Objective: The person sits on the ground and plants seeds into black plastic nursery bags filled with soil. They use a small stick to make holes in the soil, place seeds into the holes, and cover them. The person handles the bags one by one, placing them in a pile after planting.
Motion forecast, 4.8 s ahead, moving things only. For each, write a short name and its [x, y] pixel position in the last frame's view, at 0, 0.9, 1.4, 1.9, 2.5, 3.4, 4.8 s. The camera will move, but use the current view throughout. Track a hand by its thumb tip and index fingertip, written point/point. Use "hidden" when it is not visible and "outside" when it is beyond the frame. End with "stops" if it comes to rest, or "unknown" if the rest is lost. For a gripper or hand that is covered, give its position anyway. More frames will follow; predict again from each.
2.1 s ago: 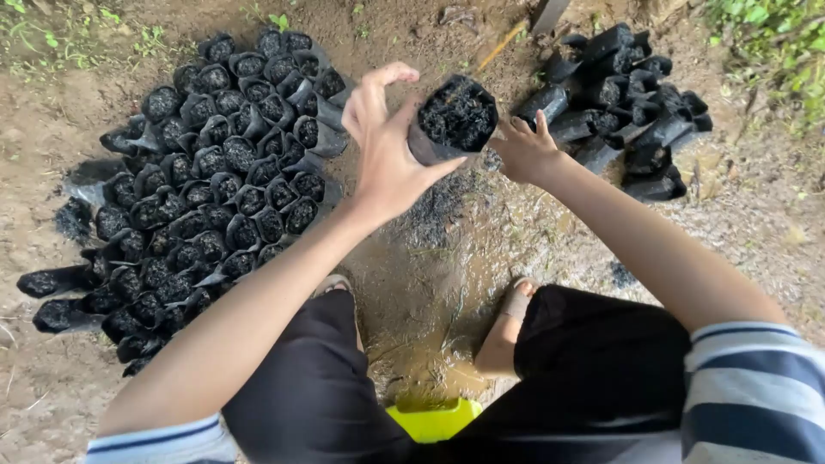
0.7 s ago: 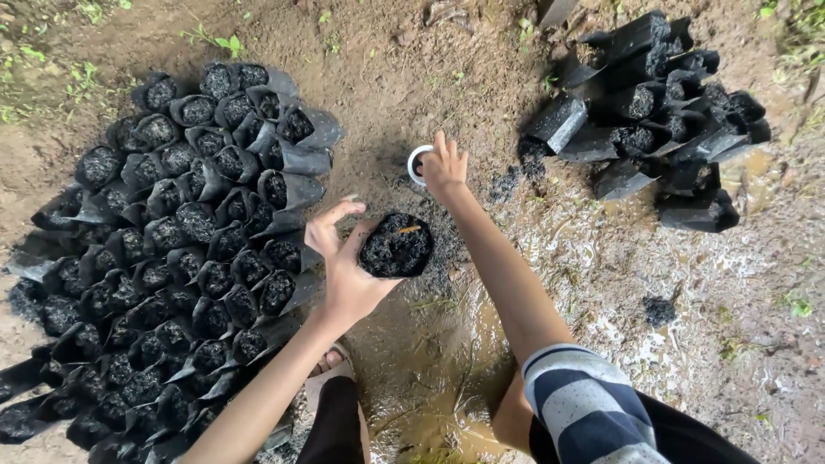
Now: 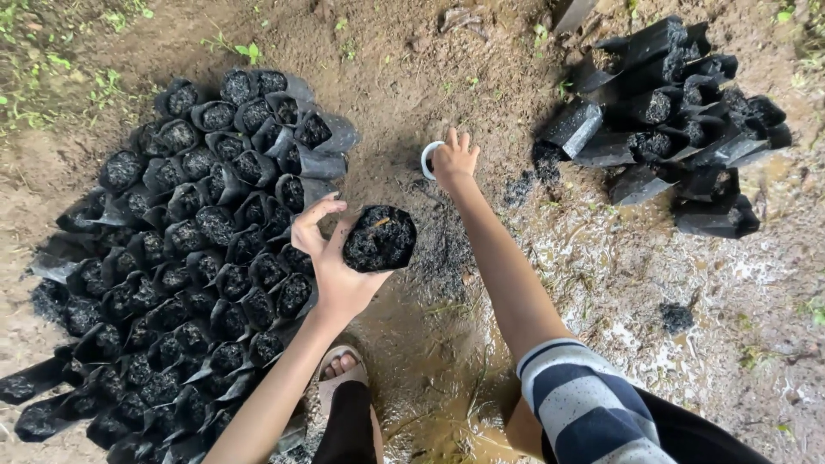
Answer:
black plastic nursery bag filled with soil: [379, 240] [382, 238] [392, 266] [380, 241] [410, 316] [505, 435] [508, 434]
thin wooden stick: [378, 224] [381, 198] [406, 218] [385, 188] [420, 198] [563, 373] [564, 366]
left hand: [409, 246]/[368, 229] [412, 258]/[367, 235] [419, 291]/[371, 263] [410, 267]/[360, 222] [476, 388]/[374, 264] outside/[493, 421] outside/[495, 420]
right hand: [433, 171]/[439, 160] [436, 151]/[442, 135] [436, 146]/[440, 141] [436, 141]/[444, 133] [530, 214]/[542, 173] outside outside

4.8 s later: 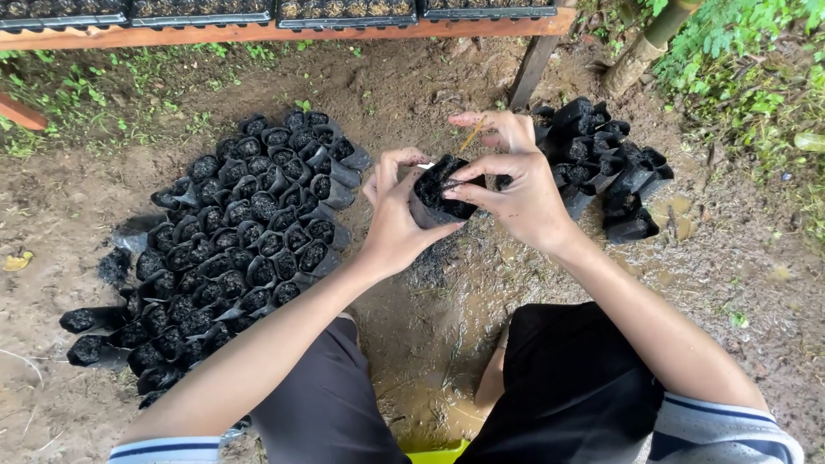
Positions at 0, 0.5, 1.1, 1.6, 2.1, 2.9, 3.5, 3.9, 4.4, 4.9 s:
thin wooden stick: [464, 144] [469, 145] [462, 149] [462, 139] [464, 142] [470, 145] [469, 145] [468, 145] [463, 144] [448, 124]

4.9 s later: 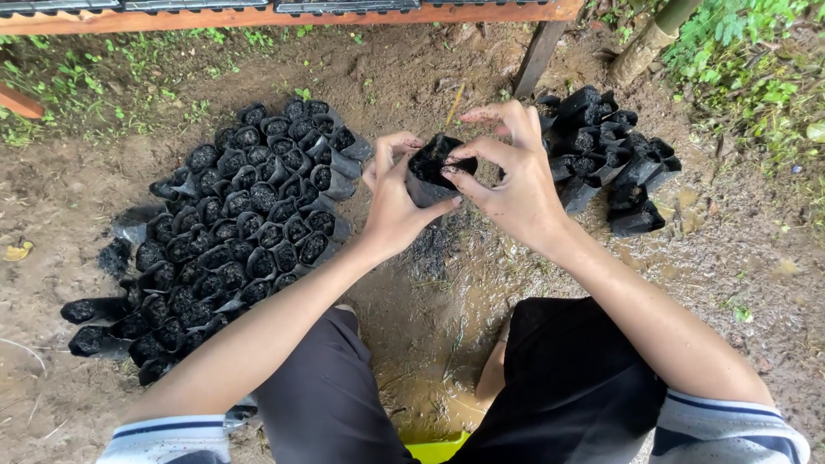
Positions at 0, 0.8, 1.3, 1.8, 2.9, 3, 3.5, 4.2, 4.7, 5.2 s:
thin wooden stick: [451, 113] [468, 136] [465, 129] [455, 123] [459, 130] [460, 132] [465, 129] [462, 116] [470, 121] [458, 123]
left hand: [458, 202]/[436, 167] [458, 211]/[439, 170] [457, 207]/[437, 169] [452, 202]/[429, 176] [453, 204]/[429, 173] [454, 203]/[429, 177] [456, 200]/[429, 190] [463, 199]/[440, 162] [463, 206]/[442, 175] [456, 204]/[437, 171]
right hand: [459, 175]/[457, 163] [464, 181]/[465, 169] [459, 174]/[455, 166] [466, 164]/[464, 156] [460, 170]/[462, 159] [455, 165]/[458, 155] [458, 161]/[471, 148] [457, 157]/[466, 152] [451, 163]/[456, 159] [452, 160]/[454, 157]

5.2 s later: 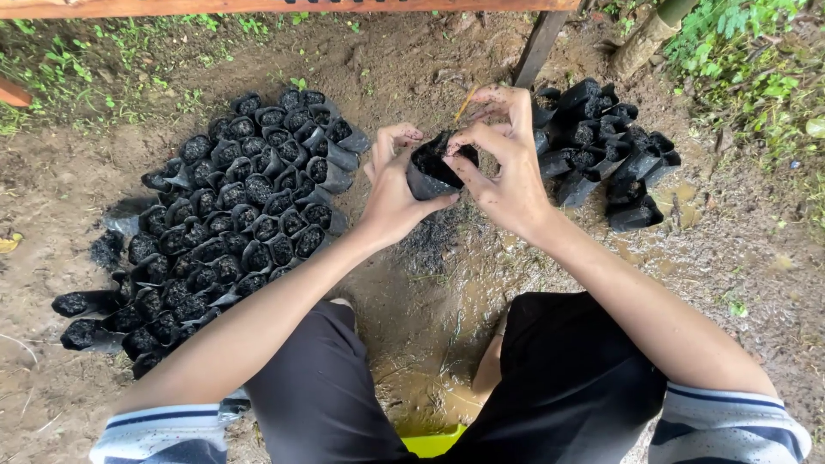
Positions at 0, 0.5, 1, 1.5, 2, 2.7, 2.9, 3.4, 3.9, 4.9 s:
left hand: [455, 198]/[435, 165] [463, 198]/[437, 150] [463, 201]/[438, 151] [462, 198]/[436, 143] [463, 191]/[430, 133] [456, 198]/[431, 157] [457, 198]/[433, 155] [459, 197]/[432, 150] [458, 199]/[438, 162] [455, 193]/[430, 155]
right hand: [451, 154]/[453, 150] [446, 161]/[447, 139] [456, 152]/[461, 144] [442, 159]/[453, 148] [454, 165]/[451, 146] [453, 158]/[452, 150] [451, 153]/[453, 151] [447, 154]/[451, 162] [454, 156]/[468, 163] [446, 170]/[459, 175]

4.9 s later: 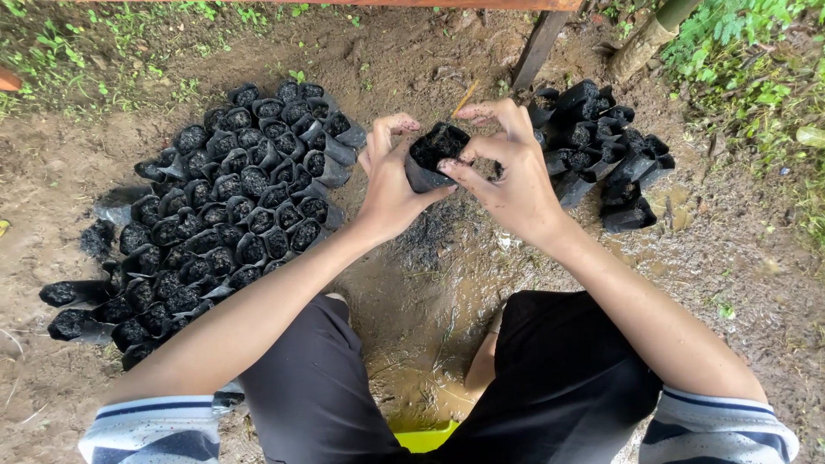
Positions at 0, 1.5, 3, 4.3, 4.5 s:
thin wooden stick: [460, 104] [433, 89] [409, 114] [392, 139] [393, 142]
left hand: [454, 188]/[429, 149] [441, 176]/[419, 142] [457, 233]/[444, 135] [445, 193]/[428, 134] [442, 187]/[422, 135]
right hand: [447, 164]/[459, 169] [431, 212]/[446, 139] [421, 229]/[441, 153] [426, 215]/[431, 140] [439, 213]/[440, 136]

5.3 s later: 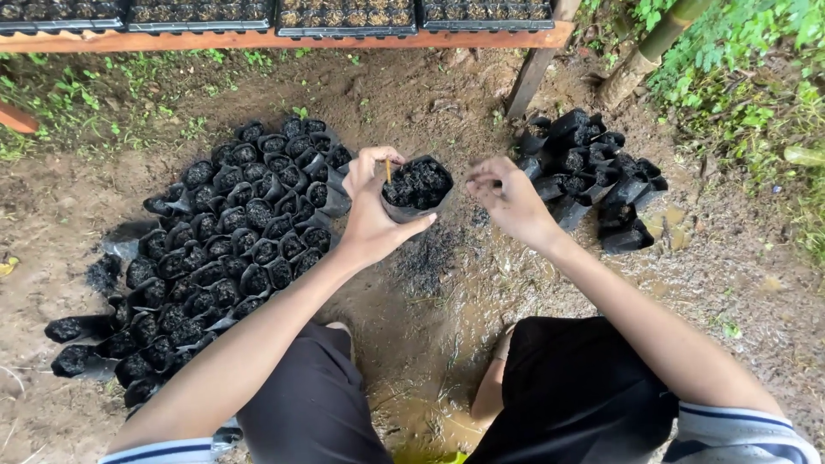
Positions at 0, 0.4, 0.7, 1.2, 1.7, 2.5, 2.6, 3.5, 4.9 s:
black plastic nursery bag filled with soil: [416, 188] [429, 197] [416, 198] [422, 194] [433, 195] [434, 203] [434, 201] [434, 198] [428, 193]
thin wooden stick: [388, 173] [407, 181] [415, 183] [445, 178] [503, 139] [490, 155] [495, 153] [467, 178] [500, 156]
left hand: [430, 213]/[405, 182] [445, 219]/[422, 192] [433, 218]/[411, 191] [445, 221]/[419, 177] [453, 220]/[428, 180] [452, 232]/[427, 183] [453, 231]/[426, 178] [443, 227]/[424, 197] [440, 217]/[416, 187]
right hand: [475, 190]/[470, 176] [422, 203]/[416, 148] [416, 193]/[406, 192] [437, 186]/[445, 178] [510, 136]/[530, 129] [497, 143]/[512, 138] [499, 143]/[515, 135] [470, 178]/[465, 167] [513, 149]/[522, 150]

